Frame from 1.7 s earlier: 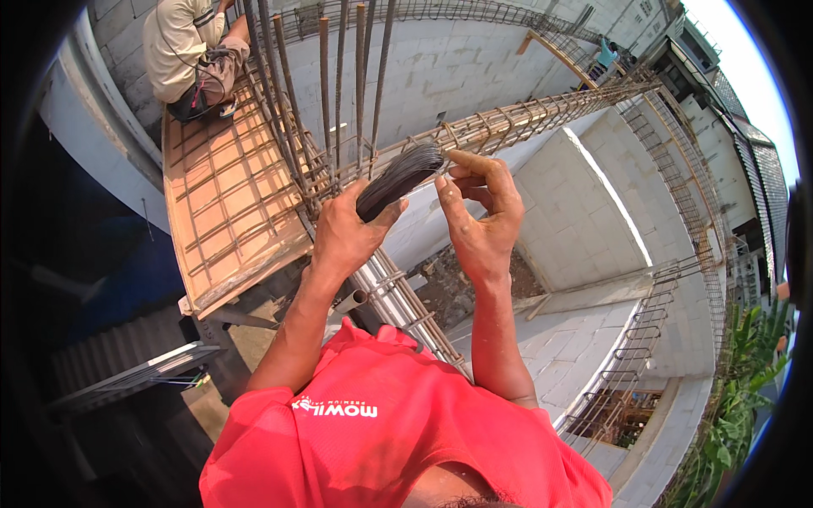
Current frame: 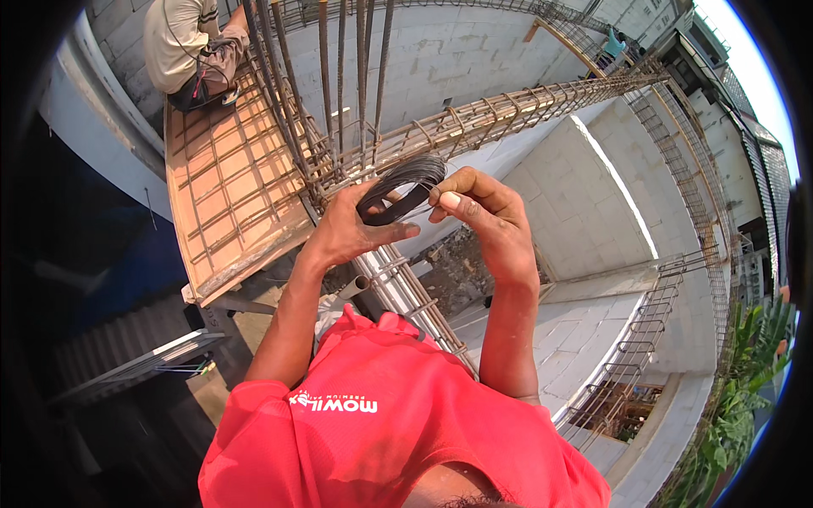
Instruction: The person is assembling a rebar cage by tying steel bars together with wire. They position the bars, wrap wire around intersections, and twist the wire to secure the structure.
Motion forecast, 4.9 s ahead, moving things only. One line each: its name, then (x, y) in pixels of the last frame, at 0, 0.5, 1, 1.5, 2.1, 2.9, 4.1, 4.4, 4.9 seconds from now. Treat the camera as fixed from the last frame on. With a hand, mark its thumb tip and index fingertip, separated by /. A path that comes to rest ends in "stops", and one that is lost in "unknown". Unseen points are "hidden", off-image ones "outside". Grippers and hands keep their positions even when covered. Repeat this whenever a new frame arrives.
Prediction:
bundle of dark tie wire: (400, 188) (402, 182) (400, 184) (400, 195) (314, 209) (241, 193) stops
thin strand of tie wire: hidden hidden (425, 198) (441, 203) (591, 248) (513, 177) (476, 211) (472, 224) (471, 229)
left hand: (415, 234)/(402, 203) (416, 231)/(406, 203) (412, 234)/(400, 205) (397, 225)/(384, 203) (303, 224)/(294, 211) (377, 161)/(400, 174) (465, 110)/(457, 143) (467, 135)/(476, 157) (507, 184)/(510, 182)
right hand: (448, 197)/(437, 198) (442, 203)/(436, 199) (439, 199)/(436, 200) (477, 198)/(479, 215) (698, 213)/(687, 222) (561, 216)/(551, 208) (481, 252)/(461, 245) (475, 249)/(451, 245) (472, 255)/(451, 260)

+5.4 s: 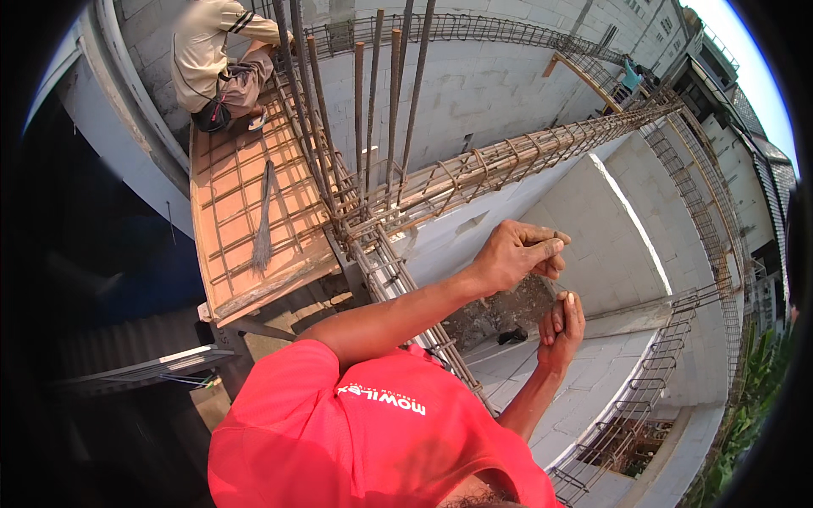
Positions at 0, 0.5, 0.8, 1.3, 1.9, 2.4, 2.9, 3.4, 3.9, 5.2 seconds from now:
thin strand of tie wire: (553, 284) (520, 285) (523, 289) (520, 295) (539, 459) (539, 481) (548, 481) (546, 486) (540, 486) hidden
left hand: (559, 242)/(561, 241) (555, 241)/(560, 244) (540, 238)/(543, 242) (520, 248)/(523, 245) (468, 380)/(481, 357) (432, 387)/(447, 361) (428, 385)/(449, 355) (432, 389)/(445, 360) (447, 393)/(454, 366) (442, 385)/(452, 357)
right hand: (573, 301)/(557, 301) (558, 303)/(541, 304) (559, 308)/(542, 306) (522, 323)/(513, 319) (537, 468)/(530, 466) (525, 504)/(515, 507) stops

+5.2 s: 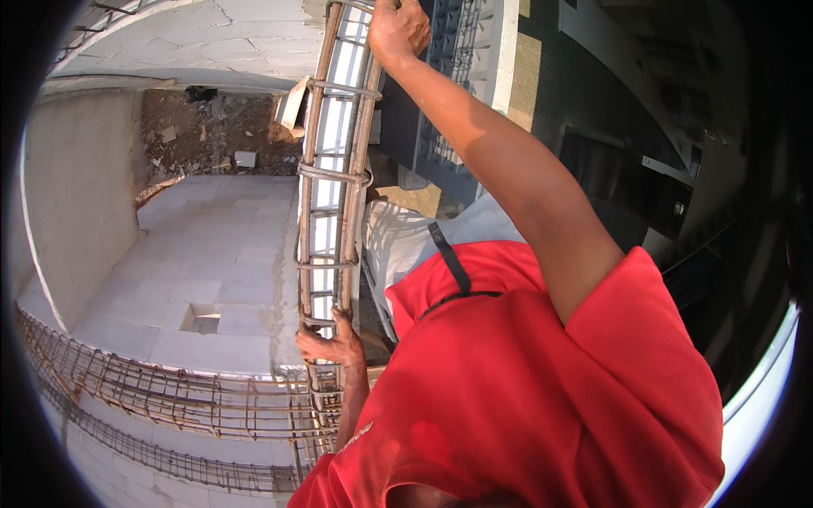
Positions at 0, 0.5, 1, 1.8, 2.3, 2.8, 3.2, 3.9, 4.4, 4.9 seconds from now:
thin strand of tie wire: hidden (314, 1) (303, 7) (301, 38) (297, 47) (313, 22) outside (299, 4) (430, 3) outside
left hand: (335, 307)/(305, 319) (330, 308)/(302, 322) (325, 309)/(301, 326) (302, 5)/outside outside outside outside outside outside outside
right hand: outside/(394, 4) (381, 4)/(389, 11) (373, 11)/(381, 15) (370, 15)/(376, 21) (373, 18)/(379, 28) (369, 13)/(375, 24) (371, 7)/(376, 13) (364, 11)/(376, 14) (458, 16)/(447, 20) (484, 12)/(461, 18)

